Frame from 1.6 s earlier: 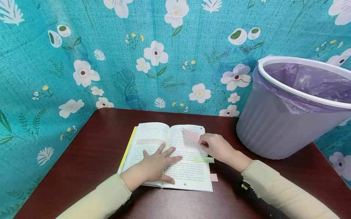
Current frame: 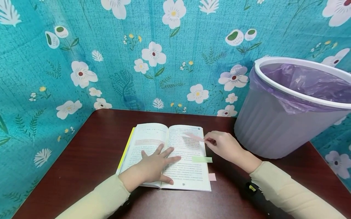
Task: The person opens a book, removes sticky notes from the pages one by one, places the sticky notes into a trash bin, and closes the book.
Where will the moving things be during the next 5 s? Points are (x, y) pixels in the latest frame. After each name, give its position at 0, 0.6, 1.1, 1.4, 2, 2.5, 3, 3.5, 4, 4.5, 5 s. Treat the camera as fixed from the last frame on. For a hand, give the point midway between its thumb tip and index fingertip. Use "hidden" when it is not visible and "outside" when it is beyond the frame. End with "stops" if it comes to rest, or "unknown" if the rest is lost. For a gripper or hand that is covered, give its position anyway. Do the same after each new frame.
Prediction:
pink square sticky note: (194, 137) (199, 131) (208, 124) (216, 121) (227, 106) (244, 91) (288, 66) (304, 69) hidden hidden hidden
right hand: (208, 142) (213, 135) (224, 130) (233, 126) (245, 114) (267, 100) (309, 76) (331, 71) (328, 76) (327, 72) (298, 87)

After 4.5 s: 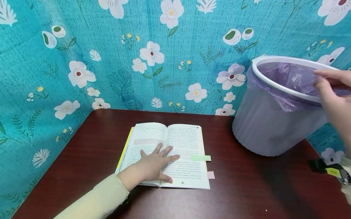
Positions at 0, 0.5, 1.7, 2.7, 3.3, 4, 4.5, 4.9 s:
green sticky note strip: (201, 158) (201, 158) (201, 158) (201, 158) (206, 156) (215, 150) (228, 135) (242, 115)
right hand: (322, 71) (294, 85) (212, 146) (212, 161) (218, 159) (227, 152) (240, 136) (259, 118)

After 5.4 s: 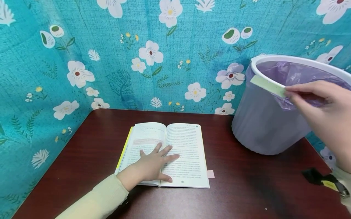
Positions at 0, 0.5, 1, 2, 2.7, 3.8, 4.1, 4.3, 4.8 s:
green sticky note strip: (269, 86) (297, 72) hidden hidden hidden hidden hidden hidden hidden
pink sticky note strip: (211, 174) (211, 174) (211, 174) (211, 174) (211, 174) (200, 168) stops
right hand: (291, 90) (322, 75) (324, 77) (288, 99) (214, 160) (211, 168) stops

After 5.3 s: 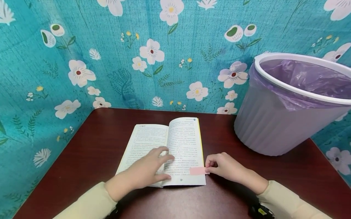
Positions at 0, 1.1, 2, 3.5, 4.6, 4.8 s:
pink sticky note strip: (200, 171) (203, 173) (213, 166) (261, 105) hidden hidden
left hand: (173, 167) (183, 174) unknown
right hand: (210, 171) (215, 176) (225, 168) (277, 108) (318, 77) (320, 75)

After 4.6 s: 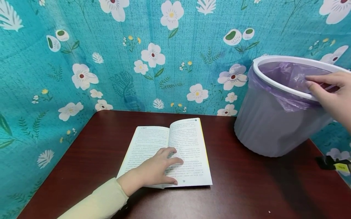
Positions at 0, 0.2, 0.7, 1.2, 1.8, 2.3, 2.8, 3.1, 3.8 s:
yellow paperback book: (167, 154) (167, 154) (162, 153) (146, 151) (145, 155) (147, 155) (144, 155) (150, 156) hidden
left hand: (183, 174) (182, 173) (171, 163) (134, 141) (143, 149) (134, 152) (131, 155) (138, 158) unknown
right hand: (314, 78) (316, 77) (275, 102) (230, 124) (183, 146) (171, 142) (162, 138) (167, 144) unknown

